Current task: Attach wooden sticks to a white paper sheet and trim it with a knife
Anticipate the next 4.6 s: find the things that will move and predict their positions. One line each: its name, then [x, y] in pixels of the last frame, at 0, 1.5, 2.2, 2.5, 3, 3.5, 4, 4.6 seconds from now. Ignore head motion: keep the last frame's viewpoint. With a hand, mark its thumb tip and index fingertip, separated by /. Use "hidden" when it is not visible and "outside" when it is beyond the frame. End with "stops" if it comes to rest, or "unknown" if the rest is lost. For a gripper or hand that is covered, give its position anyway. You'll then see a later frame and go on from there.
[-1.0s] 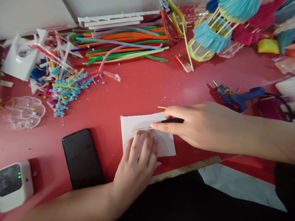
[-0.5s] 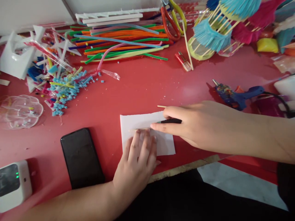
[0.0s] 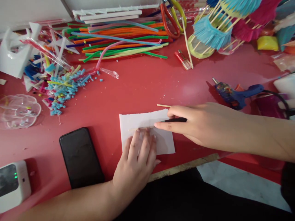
white paper sheet: [147, 134] [147, 134] [147, 133] [147, 133] [148, 135] [150, 138] [146, 136] [145, 82]
black and teal utility knife: [182, 120] [210, 117] [220, 116] [228, 115] [209, 92] [224, 112] stops
long wooden stick: hidden [163, 125] [164, 125] [165, 125] [165, 126] [157, 122] [149, 96] hidden
left hand: [158, 158]/[153, 138] [156, 157]/[154, 137] [157, 157]/[153, 138] [157, 157]/[153, 138] [147, 146]/[149, 133] [133, 124]/[137, 122] [149, 156]/[143, 113] [125, 116]/[123, 106]
right hand: [186, 122]/[157, 125] [208, 121]/[178, 124] [217, 121]/[187, 122] [224, 125]/[194, 124] [206, 100]/[189, 92] [167, 127]/[162, 119] [163, 103]/[157, 99] [173, 103]/[168, 96]

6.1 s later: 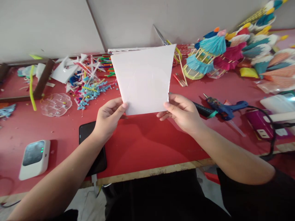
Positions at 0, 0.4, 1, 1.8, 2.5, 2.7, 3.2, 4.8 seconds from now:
white paper sheet: [144, 82] [144, 85] [139, 110] [144, 132] stops
black and teal utility knife: [199, 108] [199, 108] [199, 108] [199, 108] [188, 101] [188, 102] [175, 127] [171, 131]
left hand: [128, 104]/[128, 101] [128, 104]/[128, 102] [127, 104]/[122, 96] [139, 124]/[135, 114] [129, 152]/[145, 145] [134, 153]/[142, 147] [151, 153]/[154, 138] [149, 142]/[151, 130]
right hand: [163, 104]/[162, 102] [163, 105]/[161, 103] [160, 114]/[166, 121] [164, 112]/[165, 112] [179, 107]/[180, 100] [185, 107]/[185, 99] [176, 133]/[162, 119] [177, 142]/[158, 127]

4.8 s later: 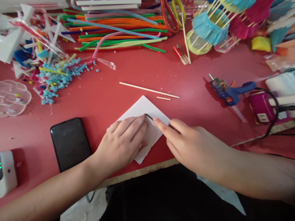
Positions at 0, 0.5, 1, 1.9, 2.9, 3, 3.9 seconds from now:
white paper sheet: [140, 128] [141, 127] [141, 127] [136, 124] [143, 130] [143, 131] [145, 133]
black and teal utility knife: [173, 129] hidden hidden [200, 129] hidden hidden [200, 100]
short wooden stick: [163, 98] [163, 98] [163, 98] [163, 98] [163, 98] [167, 100] [148, 115]
left hand: [144, 140]/[146, 125] [142, 139]/[146, 124] [144, 139]/[147, 123] [136, 143]/[135, 123] [132, 140]/[135, 121] [133, 142]/[134, 123] [142, 139]/[138, 129]

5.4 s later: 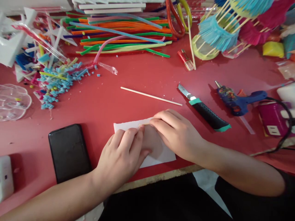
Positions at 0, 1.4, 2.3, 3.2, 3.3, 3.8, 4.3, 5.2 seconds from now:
black and teal utility knife: [205, 110] [205, 110] hidden [175, 118] [175, 118] [175, 118] [180, 116] [187, 117]

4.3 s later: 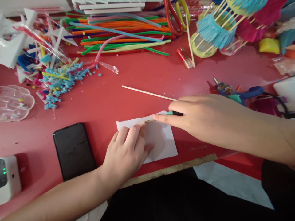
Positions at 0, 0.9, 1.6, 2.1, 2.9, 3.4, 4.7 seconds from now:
white paper sheet: [147, 138] [147, 138] [146, 138] [147, 138] [150, 145] [146, 143] [146, 143]
black and teal utility knife: [181, 112] [188, 113] [192, 112] [212, 97] [202, 102] stops
short wooden stick: [150, 122] [151, 121] [150, 121] [150, 121] [148, 125] [164, 123] [157, 125]
left hand: [148, 143]/[143, 126] [148, 142]/[143, 125] [149, 142]/[144, 125] [148, 142]/[143, 125] [154, 149]/[139, 126] [153, 147]/[154, 134] [159, 149]/[155, 133]
right hand: [178, 117]/[155, 118] [186, 116]/[162, 117] [192, 114]/[166, 116] [212, 101]/[187, 89] [150, 127]/[146, 125] [167, 122]/[168, 126] [167, 126]/[165, 129]

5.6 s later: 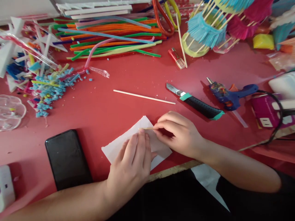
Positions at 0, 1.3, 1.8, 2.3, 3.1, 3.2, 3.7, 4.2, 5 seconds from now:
black and teal utility knife: [195, 103] [195, 103] [184, 124] [181, 123] [181, 124] [180, 123] [180, 127] [181, 128] [185, 127]
right hand: [157, 129]/[155, 133] [185, 106]/[186, 93] [183, 125]/[163, 116] [183, 126]/[155, 128] [186, 125]/[153, 128] [186, 125]/[153, 128] [187, 129]/[154, 129] [187, 130]/[155, 130] [194, 129]/[160, 129]

